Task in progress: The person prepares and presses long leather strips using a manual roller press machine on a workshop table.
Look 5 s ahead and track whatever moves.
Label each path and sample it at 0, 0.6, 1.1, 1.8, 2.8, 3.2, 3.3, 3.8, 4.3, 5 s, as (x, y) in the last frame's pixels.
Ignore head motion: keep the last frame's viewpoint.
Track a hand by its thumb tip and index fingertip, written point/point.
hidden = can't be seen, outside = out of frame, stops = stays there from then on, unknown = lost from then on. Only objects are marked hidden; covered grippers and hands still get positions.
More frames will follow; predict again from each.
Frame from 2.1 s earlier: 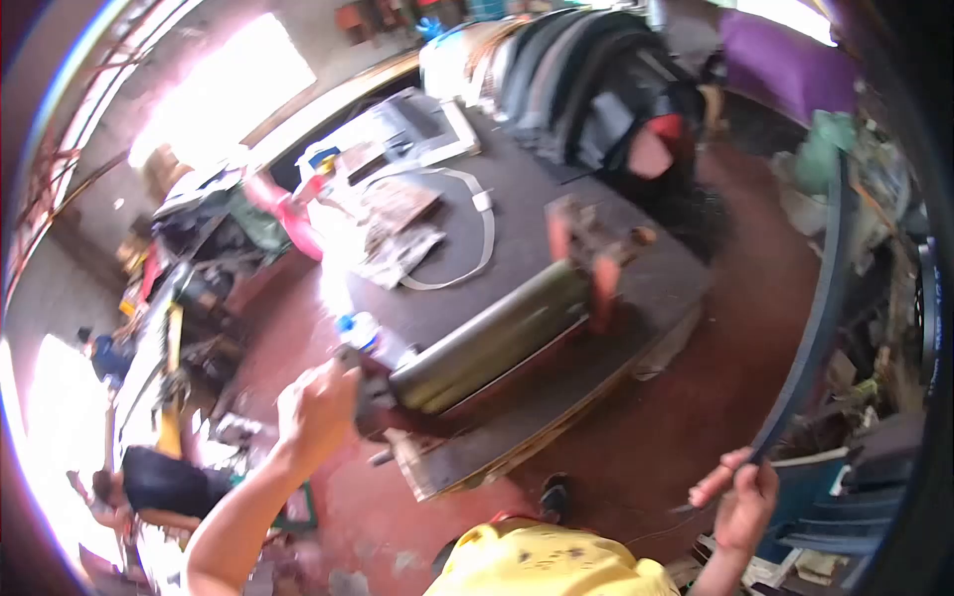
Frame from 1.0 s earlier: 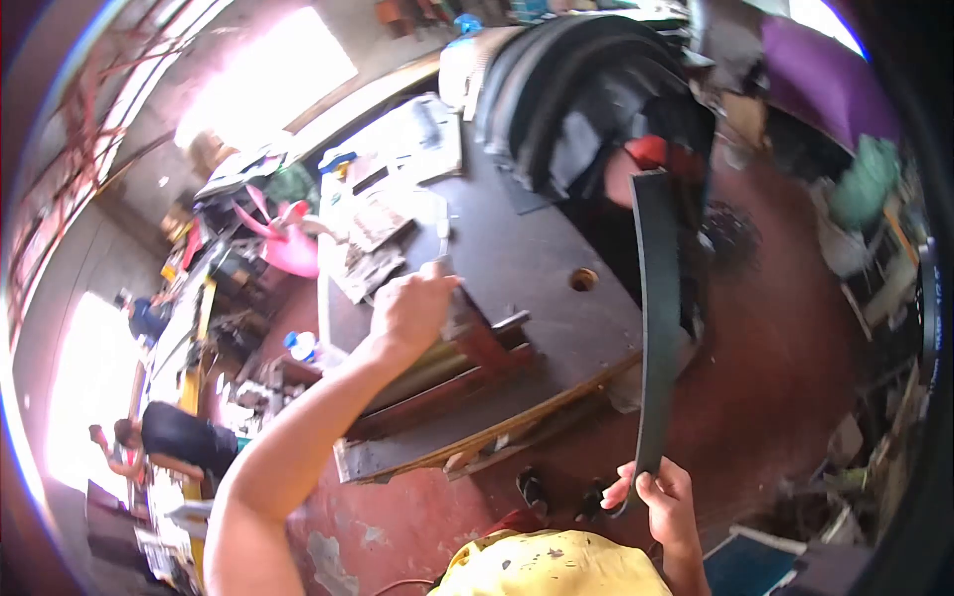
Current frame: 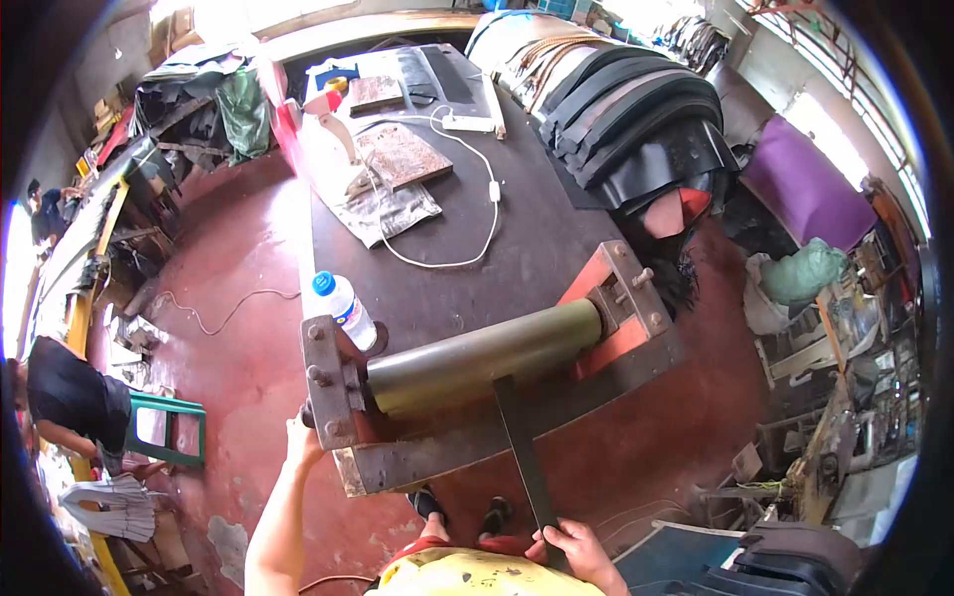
long black leather strip: (531, 474) (530, 468) (522, 435) (523, 412) (486, 329) (476, 305) (476, 305) (492, 288) (490, 241) (549, 251)
metal crank handle of the roller press: (309, 417) (319, 452) (252, 424) (320, 436) (313, 439) (310, 440) (315, 440) (338, 470) (258, 435) (243, 394)
left hand: (329, 425)/(322, 417) (332, 502)/(331, 502) (198, 415)/(187, 420) (336, 474)/(327, 469) (318, 435)/(315, 433) (345, 486)/(335, 480) (345, 486)/(335, 480) (343, 527)/(330, 521) (222, 466)/(200, 455) (200, 385)/(188, 370)
right hand: (546, 529)/(536, 538) (539, 505)/(530, 512) (530, 465)/(521, 473) (528, 459)/(524, 467) (538, 480)/(535, 489) (559, 431)/(557, 418) (533, 318)/(531, 320) (453, 247)/(464, 259) (467, 128)/(474, 145) (485, 161)/(502, 167)

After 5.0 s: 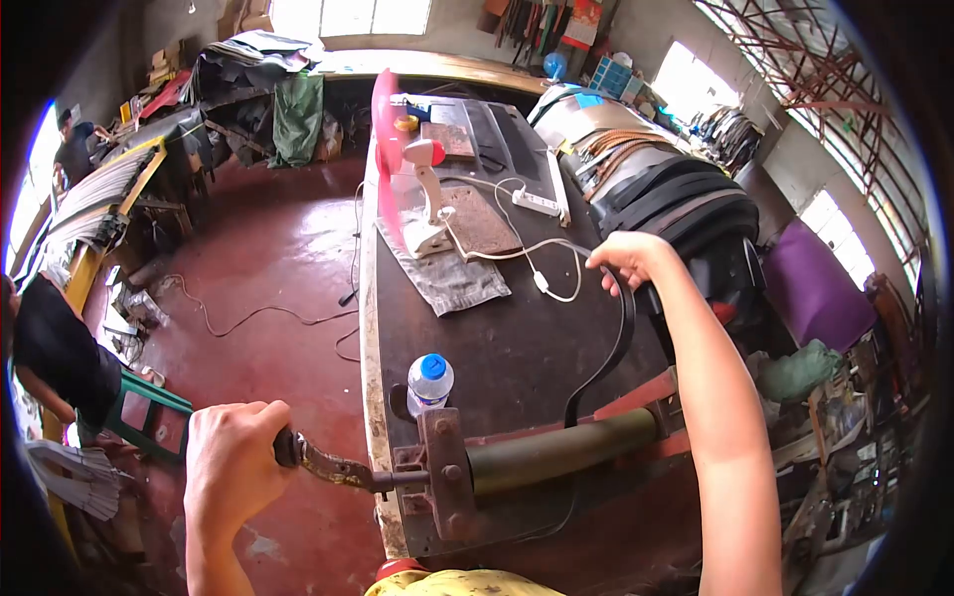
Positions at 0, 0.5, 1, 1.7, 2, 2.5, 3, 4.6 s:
long black leather strip: (614, 358) (571, 331) (542, 384) (564, 391) (573, 398) (574, 381) (572, 374) (570, 292)
metal crank handle of the roller press: (335, 469) (324, 441) (369, 503) (346, 412) (362, 530) (347, 443) (393, 558) (395, 537)
left hand: (284, 453)/(274, 437) (286, 395)/(276, 389) (359, 535)/(348, 531) (313, 354)/(308, 353) (347, 539)/(331, 529) (269, 393)/(261, 385) (363, 584)/(350, 577) outside
right hand: (586, 271)/(597, 279) (575, 198)/(586, 200) (599, 535)/(603, 521) (589, 521)/(580, 526) (593, 523)/(581, 530) (596, 544)/(584, 551) (597, 544)/(586, 554) (588, 330)/(593, 327)

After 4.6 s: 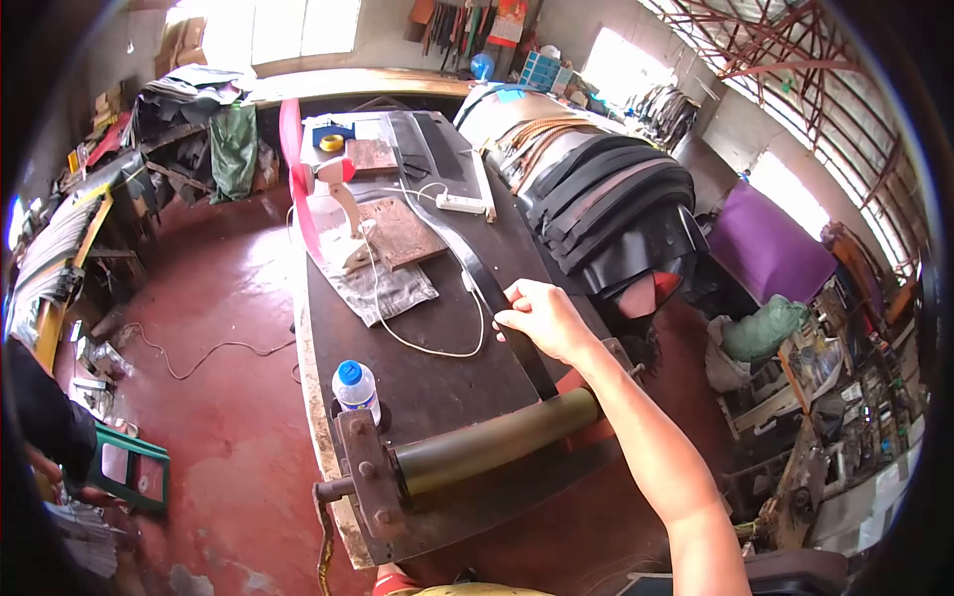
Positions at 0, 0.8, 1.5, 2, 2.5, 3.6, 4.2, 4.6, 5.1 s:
long black leather strip: (484, 283) (513, 382) (552, 467) (557, 489) (594, 521) (609, 536) (605, 533) (556, 522) (532, 514)
metal crank handle of the roller press: (325, 536) (297, 437) (308, 466) (317, 486) stops
left hand: outside (268, 386)/(265, 388) (308, 522)/(295, 534) (543, 566)/(547, 562) (600, 569)/(606, 567) (620, 579)/(617, 576) (623, 586)/(618, 581) (589, 537)/(588, 528) (575, 530)/(575, 516)
right hand: (499, 317)/(506, 313) (593, 526)/(590, 517) (583, 588)/(582, 580) outside outside outside outside outside outside

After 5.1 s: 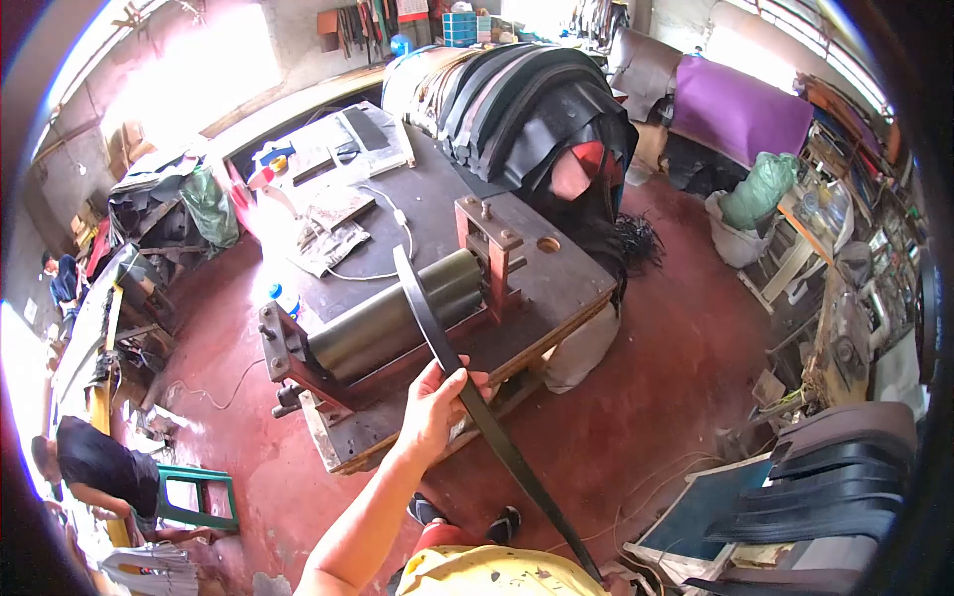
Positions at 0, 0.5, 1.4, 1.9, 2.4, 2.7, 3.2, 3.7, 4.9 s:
long black leather strip: (462, 384) (458, 384) (639, 366) (730, 427) (722, 440) (706, 436) (768, 356) (777, 295) (789, 336)
left hand: (463, 372)/(467, 362) (458, 378)/(464, 363) (615, 481)/(618, 471) (553, 501)/(549, 503) (522, 511)/(521, 511) (511, 510)/(509, 502) (277, 317)/(254, 331) (264, 319)/(253, 329) (458, 213)/(430, 214)
right hand: (606, 577)/(612, 570) (606, 575)/(615, 568) (645, 412)/(642, 391) (810, 371)/(820, 358) (830, 363)/(837, 349) (825, 354)/(826, 343) (760, 358)/(767, 325) (751, 319)/(756, 304) (752, 383)/(772, 354)

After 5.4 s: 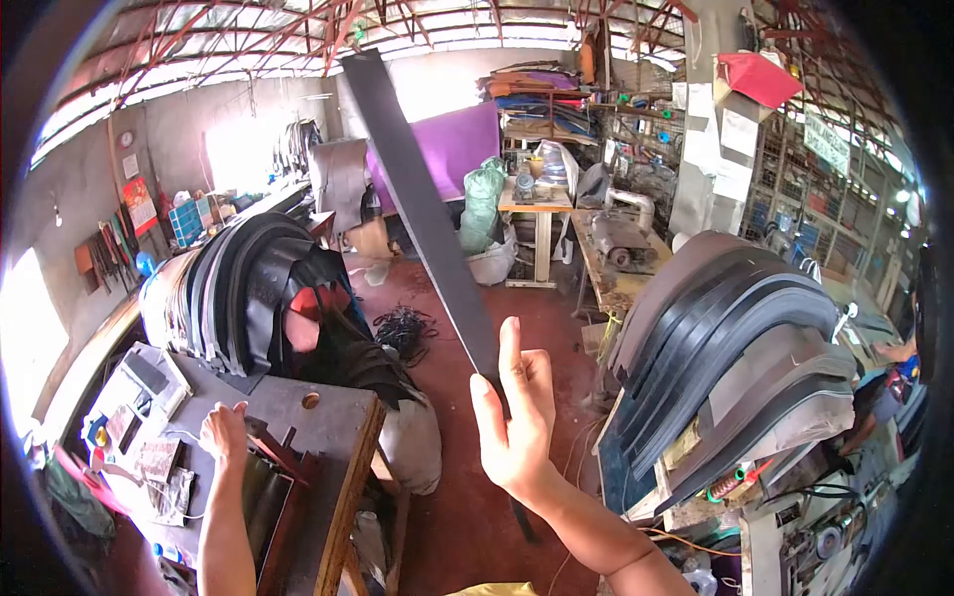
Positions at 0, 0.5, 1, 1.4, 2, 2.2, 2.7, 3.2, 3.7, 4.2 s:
long black leather strip: (470, 320) (468, 327) (464, 331) (472, 332) (351, 479) (334, 552) (322, 573) (299, 566) (281, 553) (264, 548)
left hand: (240, 405)/(225, 418) (235, 404)/(228, 417) (240, 404)/(227, 414) (237, 408)/(232, 414) (301, 574)/(295, 582) outside outside outside outside outside
right hand: (482, 380)/(514, 319) (465, 381)/(499, 324) (458, 387)/(493, 334) (465, 401)/(500, 356) (385, 523)/(386, 533) (367, 568)/(372, 575) (349, 587)/(355, 595) (306, 573)/(312, 580) (293, 565)/(300, 574) (269, 557)/(280, 565)

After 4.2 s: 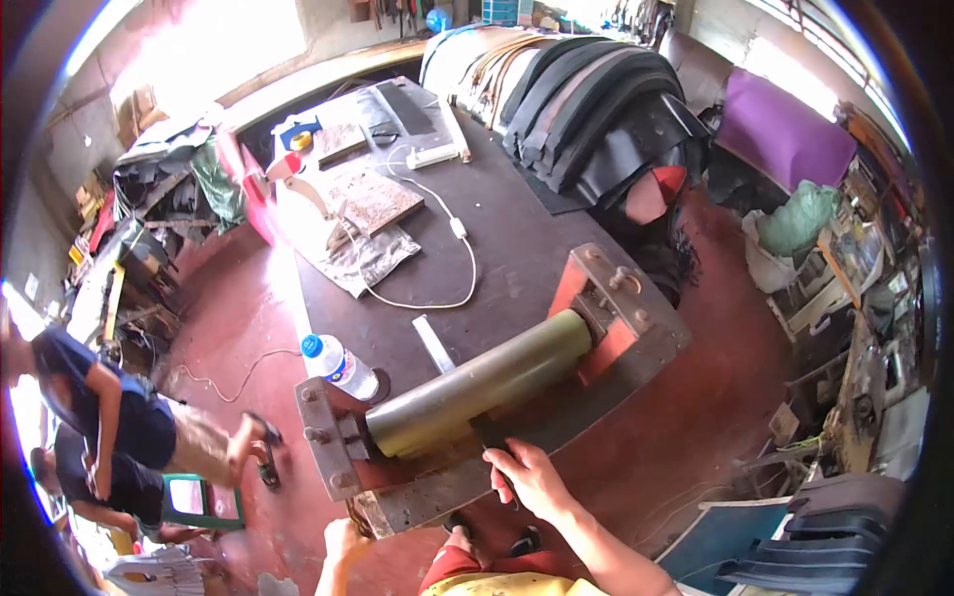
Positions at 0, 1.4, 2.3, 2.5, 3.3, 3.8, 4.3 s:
long black leather strip: (489, 435) (522, 495) (506, 479) (502, 470) (435, 360) (400, 322) (376, 292)
metal crank handle of the roller press: (359, 517) hidden (294, 516) (259, 438) (287, 505) (317, 422) (313, 516)
left hand: (372, 532)/(357, 533) (325, 457)/(318, 453) (273, 558)/(257, 553) (211, 403)/(209, 394) (277, 562)/(251, 552) (286, 395)/(279, 394) outside/(307, 588)
right hand: (488, 453)/(490, 466) (556, 567)/(553, 572) (530, 532)/(526, 539) (522, 516)/(517, 522) (420, 329)/(445, 323) (364, 246)/(376, 253) (301, 102)/(305, 116)

